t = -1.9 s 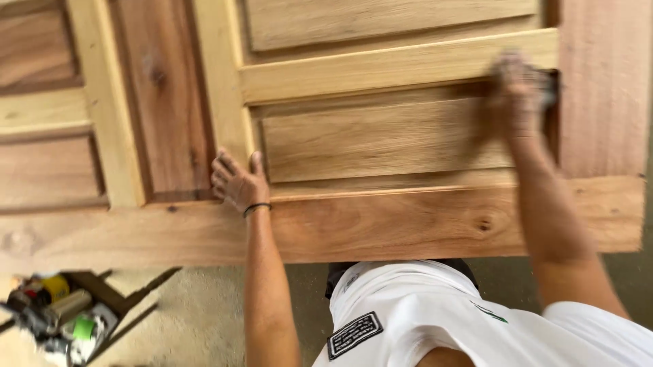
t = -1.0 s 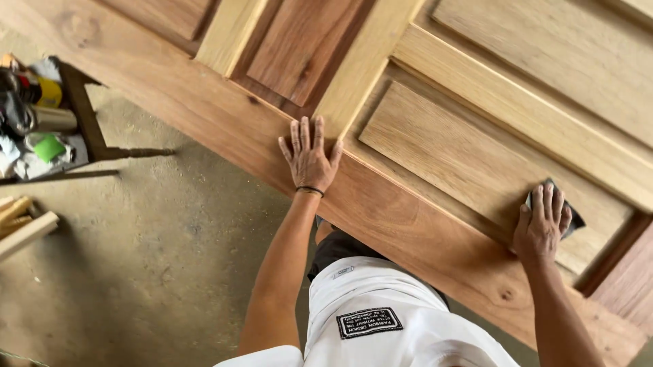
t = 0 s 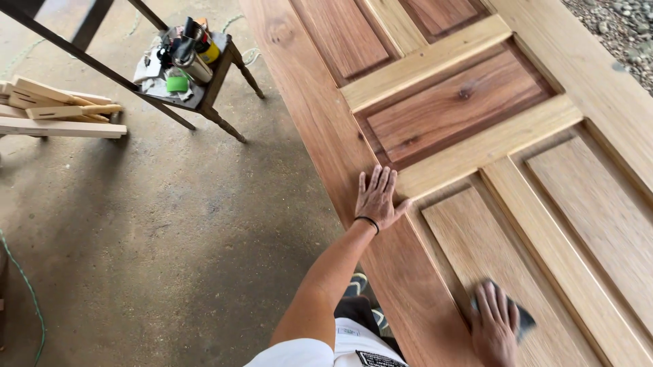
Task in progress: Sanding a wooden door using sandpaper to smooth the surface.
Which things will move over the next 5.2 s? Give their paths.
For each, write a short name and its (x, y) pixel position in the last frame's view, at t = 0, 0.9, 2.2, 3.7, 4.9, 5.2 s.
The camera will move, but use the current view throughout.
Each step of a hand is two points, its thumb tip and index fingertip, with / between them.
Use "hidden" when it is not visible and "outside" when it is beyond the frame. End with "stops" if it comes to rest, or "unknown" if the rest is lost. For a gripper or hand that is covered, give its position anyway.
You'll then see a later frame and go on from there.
dark gray folded sandpaper: (504, 311) (463, 250) (480, 285) (455, 245) (484, 295) (473, 279)
left hand: (410, 201)/(394, 171) (408, 214)/(393, 190) (404, 211)/(395, 193) stops
right hand: (472, 308)/(479, 287) (438, 262)/(436, 238) (461, 292)/(449, 270) (437, 254)/(426, 234) (468, 304)/(452, 281) (457, 292)/(444, 267)

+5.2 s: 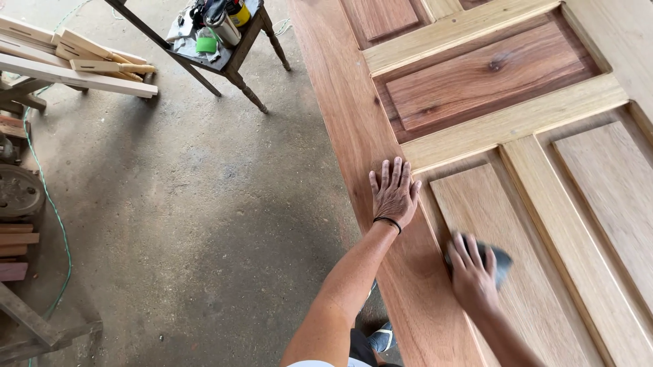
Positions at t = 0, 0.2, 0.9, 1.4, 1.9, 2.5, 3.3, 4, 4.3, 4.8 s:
dark gray folded sandpaper: (480, 260) (454, 195) (462, 202) (500, 280) (485, 241) (469, 187) (479, 195) (479, 185) (521, 284) (479, 185)
right hand: (460, 272)/(450, 244) (435, 205)/(425, 183) (438, 207)/(435, 188) (477, 283)/(470, 261) (462, 246)/(455, 225) (447, 194)/(442, 179) (456, 202)/(452, 185) (456, 191)/(453, 175) (499, 284)/(489, 264) (457, 189)/(454, 176)

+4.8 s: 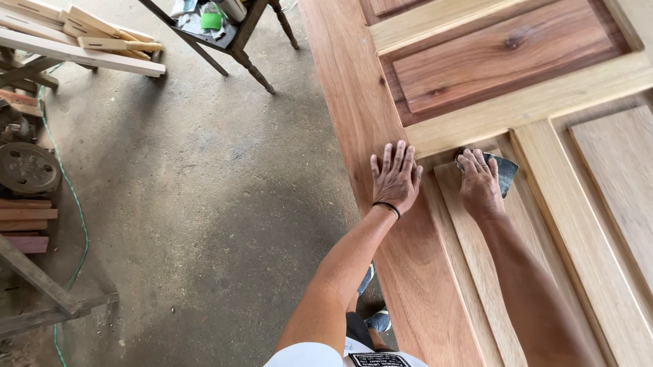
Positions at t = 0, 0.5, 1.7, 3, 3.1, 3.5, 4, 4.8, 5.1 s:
dark gray folded sandpaper: (489, 171) (511, 217) (549, 262) (521, 181) (542, 228) (538, 232) (574, 291) (542, 352) (478, 212)
right hand: (466, 175)/(462, 162) (486, 223)/(480, 204) (522, 261)/(517, 240) (496, 186)/(497, 166) (515, 225)/(519, 205) (518, 228)/(522, 214) (563, 286)/(564, 272) (503, 339)/(515, 313) (446, 217)/(449, 193)

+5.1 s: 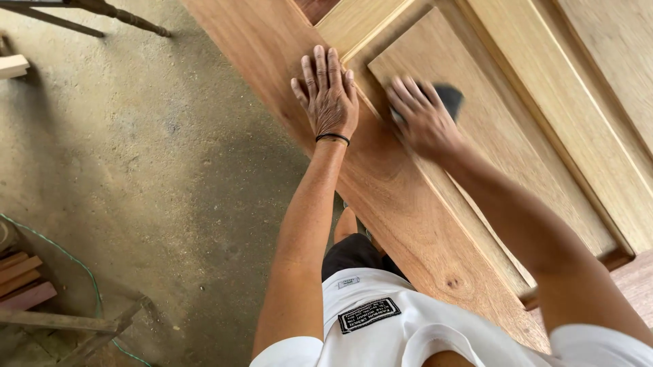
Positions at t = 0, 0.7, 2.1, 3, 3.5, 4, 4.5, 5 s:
dark gray folded sandpaper: (428, 102) (396, 86) (463, 190) (554, 286) (485, 213) (436, 122) (543, 251) (487, 163)
left hand: (349, 72)/(332, 50) (348, 71)/(331, 48) (348, 73)/(331, 51) (454, 197)/(438, 166) (493, 215)/(524, 214) (417, 155)/(445, 158) (513, 254)/(533, 275) (455, 181)/(482, 199)
right hand: (395, 122)/(390, 92) (371, 97)/(367, 69) (440, 189)/(434, 167) (551, 291)/(548, 276) (504, 252)/(507, 242) (476, 277)/(500, 295) stops

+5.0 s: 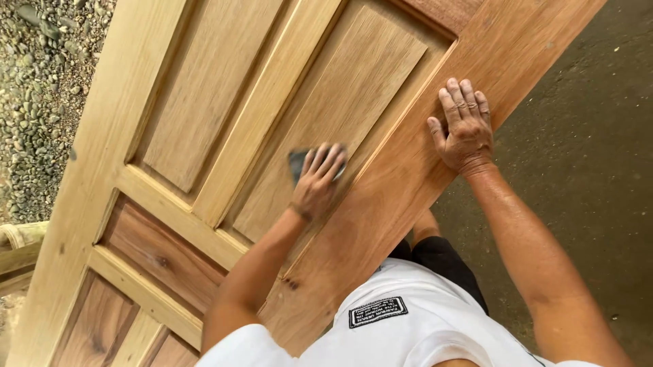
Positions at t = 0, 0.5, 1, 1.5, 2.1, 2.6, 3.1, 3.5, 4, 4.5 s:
dark gray folded sandpaper: (315, 165) (344, 133) (393, 50) (324, 146) (299, 183) (377, 41) (320, 130) (347, 84) (348, 59) (279, 174)
left hand: (340, 178)/(345, 155) (368, 151)/(376, 126) (409, 72)/(424, 45) (346, 160)/(352, 135) (322, 192)/(327, 167) (392, 65)/(404, 36) (344, 145)/(347, 119) (367, 102)/(374, 71) (366, 77)/(375, 44) (301, 180)/(299, 155)

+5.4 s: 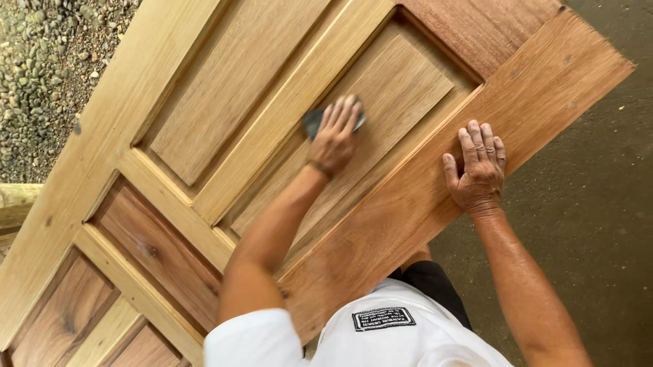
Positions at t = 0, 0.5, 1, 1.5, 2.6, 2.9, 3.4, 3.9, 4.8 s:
dark gray folded sandpaper: (332, 119) (343, 107) (312, 136) (372, 72) (344, 170) (376, 135) (392, 165) (445, 103) (445, 106)
left hand: (351, 131)/(358, 106) (396, 71)/(404, 43) (329, 149)/(337, 120) (384, 91)/(398, 61) (365, 185)/(374, 160) (395, 154)/(408, 130) (400, 183)/(403, 162) (457, 116)/(459, 96) (447, 120)/(452, 98)
right hand: (445, 157)/(462, 131) (446, 155)/(462, 130) (447, 158)/(463, 131) (447, 158)/(465, 132) (453, 156)/(472, 131) stops

